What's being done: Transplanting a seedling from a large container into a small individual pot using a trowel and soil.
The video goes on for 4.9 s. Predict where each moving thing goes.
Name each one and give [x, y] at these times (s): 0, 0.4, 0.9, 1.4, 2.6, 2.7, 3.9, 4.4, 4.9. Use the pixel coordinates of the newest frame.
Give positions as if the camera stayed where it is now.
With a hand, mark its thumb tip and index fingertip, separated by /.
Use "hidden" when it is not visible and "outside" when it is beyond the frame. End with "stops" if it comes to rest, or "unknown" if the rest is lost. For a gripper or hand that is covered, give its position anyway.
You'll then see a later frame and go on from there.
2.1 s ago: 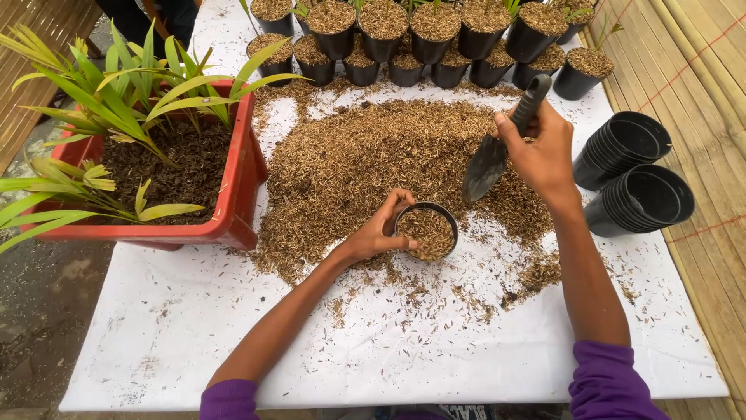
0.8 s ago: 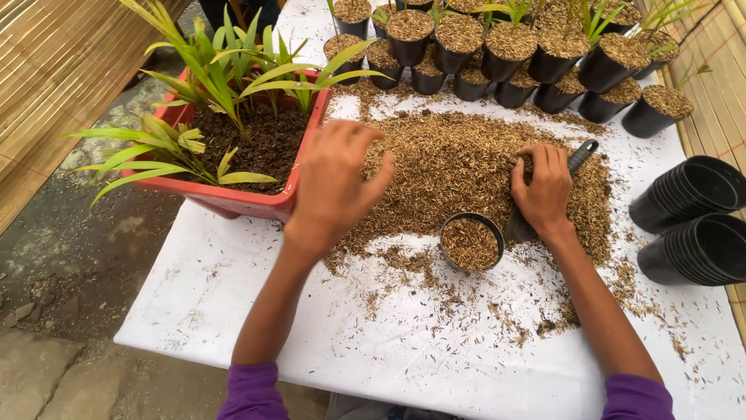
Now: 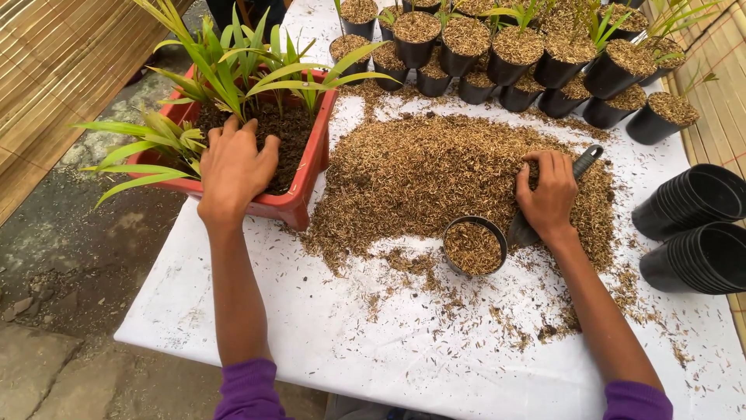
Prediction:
dark garden trowel: [554, 195] [554, 195] [554, 195] [554, 195] [554, 195] [552, 191] [588, 185] [571, 203] [570, 198]
green palm seedling: [235, 103] [236, 96] [218, 68] [228, 77] [503, 221] stops
left hand: [275, 140]/[257, 128] [276, 141]/[252, 124] [243, 117]/[241, 98] [258, 88]/[260, 88] [476, 235]/[477, 235] [476, 236]/[477, 235] [477, 233]/[486, 226] stops
right hand: [528, 166]/[524, 161] [526, 166]/[525, 161] [526, 166]/[524, 162] [529, 165]/[528, 161] [533, 159]/[532, 153] [543, 157]/[541, 150] [608, 151]/[619, 151] [594, 179]/[609, 175] [592, 178]/[605, 168]

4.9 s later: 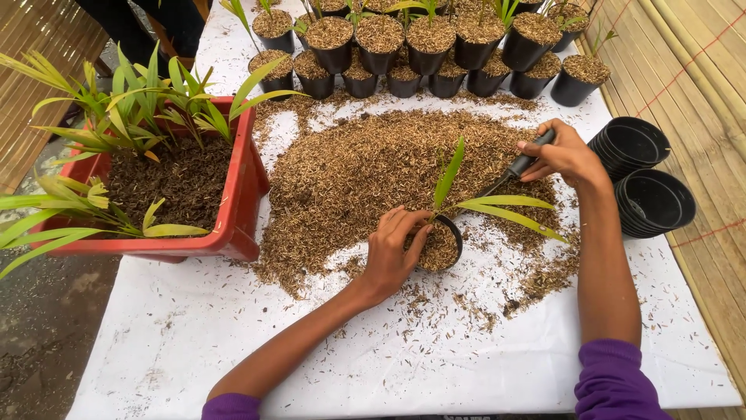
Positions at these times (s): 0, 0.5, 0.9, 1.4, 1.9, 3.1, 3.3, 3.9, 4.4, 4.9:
dark garden trowel: [509, 174] [508, 173] [505, 174] [503, 170] [504, 168] [490, 163] [491, 160] [510, 154] [509, 182] [503, 168]
green palm seedling: [448, 207] [449, 212] [450, 213] [447, 213] [445, 213] [452, 223] [452, 225] [448, 223] [444, 215] [443, 215]
left hand: [428, 226]/[433, 216] [430, 229]/[435, 219] [431, 230]/[436, 221] [431, 230]/[435, 222] [429, 231]/[433, 223] [438, 239]/[431, 231] [438, 241]/[431, 232] [432, 237]/[432, 231] stops
right hand: [525, 152]/[535, 139] [523, 148]/[532, 136] [518, 148]/[527, 137] [518, 145]/[527, 132] [522, 144]/[530, 131] [517, 140]/[546, 125] [522, 133]/[549, 119] [534, 123]/[549, 111] [516, 158]/[520, 153] [523, 141]/[527, 136]

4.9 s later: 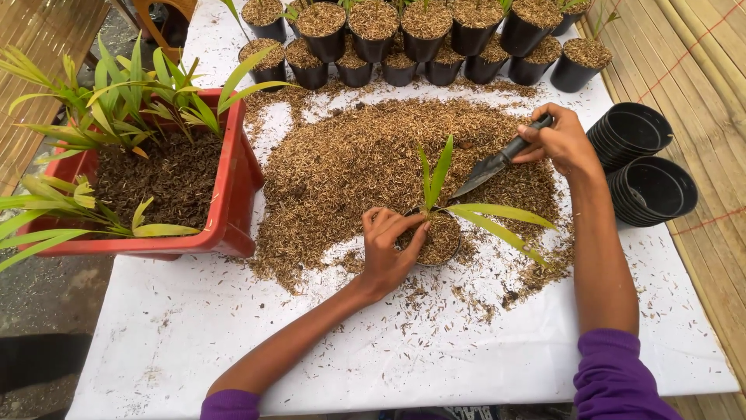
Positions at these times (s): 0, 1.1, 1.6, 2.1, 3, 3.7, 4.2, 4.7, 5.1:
dark garden trowel: [501, 157] [496, 148] [483, 150] [482, 155] [477, 161] [454, 150] [474, 161] [469, 160] [464, 163]
right hand: [522, 130]/[526, 124] [520, 122]/[537, 113] [505, 128]/[525, 116] [508, 126]/[519, 115] [502, 137]/[510, 127] [456, 148]/[447, 130] [466, 160]/[464, 142] [460, 160]/[459, 145] [453, 167]/[452, 151]

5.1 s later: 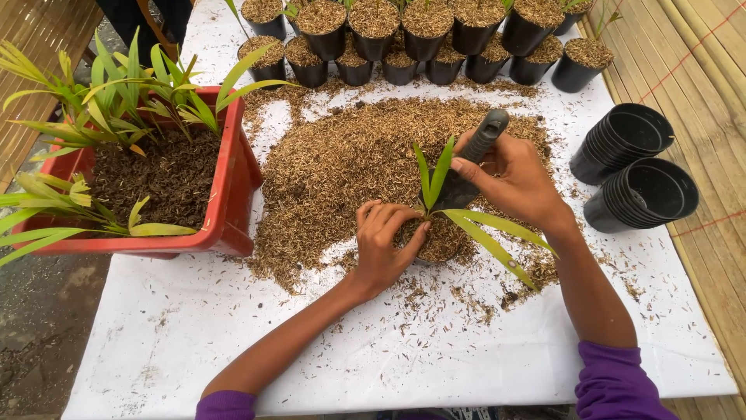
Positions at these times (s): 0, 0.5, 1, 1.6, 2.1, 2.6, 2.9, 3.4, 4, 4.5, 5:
dark garden trowel: [465, 163] [470, 157] [464, 156] [469, 153] [453, 165] [459, 161] [469, 154] [476, 152] [475, 159] [478, 157] [484, 157]
left hand: [428, 225]/[423, 218] [451, 258]/[416, 210] [452, 261]/[412, 203] [445, 264]/[406, 197] [444, 266]/[404, 198] [447, 265]/[403, 195] [448, 262]/[404, 196] [449, 263]/[410, 198] [451, 264]/[413, 201] [451, 266]/[416, 204] [449, 260]/[414, 208]
right hand: [454, 167]/[453, 151] [464, 153]/[465, 138] [460, 153]/[460, 140] [462, 145]/[460, 135] [449, 165]/[445, 150] [456, 162]/[451, 146] [466, 150]/[468, 140] [474, 137]/[470, 133] [466, 155]/[465, 147] [470, 146]/[467, 141] [479, 139]/[476, 139]

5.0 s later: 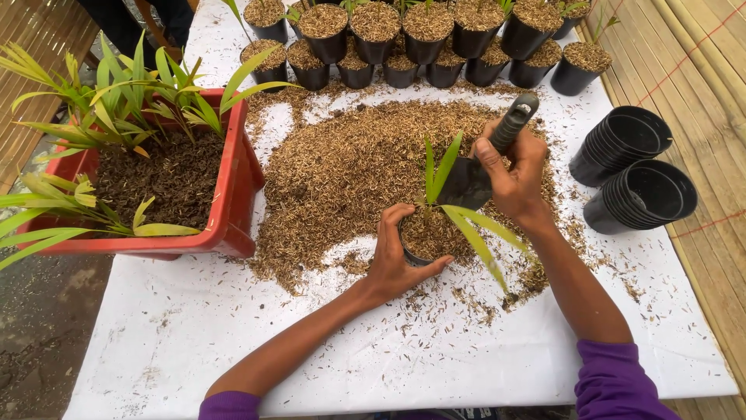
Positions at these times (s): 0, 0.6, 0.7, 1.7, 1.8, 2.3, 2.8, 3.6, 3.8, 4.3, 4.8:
dark garden trowel: [484, 157] [472, 160] [474, 160] [470, 160] [483, 156] [475, 163] [471, 164] [467, 168] [473, 161] [462, 163] [457, 167]
right hand: [479, 140]/[476, 140] [460, 146]/[463, 148] [465, 146]/[466, 147] [460, 153]/[463, 154] [478, 143]/[478, 145] [466, 153]/[468, 154] [460, 152]/[460, 155] [456, 153]/[456, 153] [464, 142]/[465, 145] [452, 137]/[461, 144] [450, 142]/[458, 145]

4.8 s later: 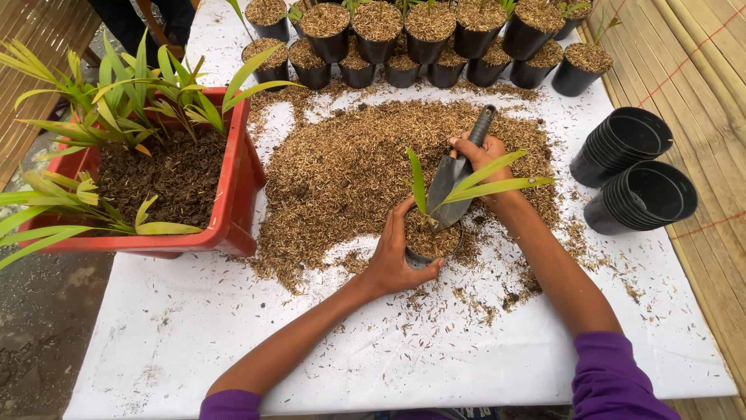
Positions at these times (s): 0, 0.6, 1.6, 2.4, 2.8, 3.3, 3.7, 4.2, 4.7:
green palm seedling: [435, 207] [434, 206] [435, 205] [437, 209] [442, 219] [450, 228] [450, 227] [450, 227] [453, 234]
left hand: [440, 267]/[417, 200] [441, 266]/[413, 198] [442, 266]/[409, 192] [443, 269]/[416, 197] [434, 270]/[426, 205] stops
right hand: [452, 142]/[460, 145] [453, 139]/[461, 146] [452, 139]/[459, 146] [443, 151]/[449, 157] [437, 159]/[445, 160] [440, 156]/[445, 159] [443, 154]/[449, 157] [438, 156]/[447, 159] [436, 154]/[444, 161]

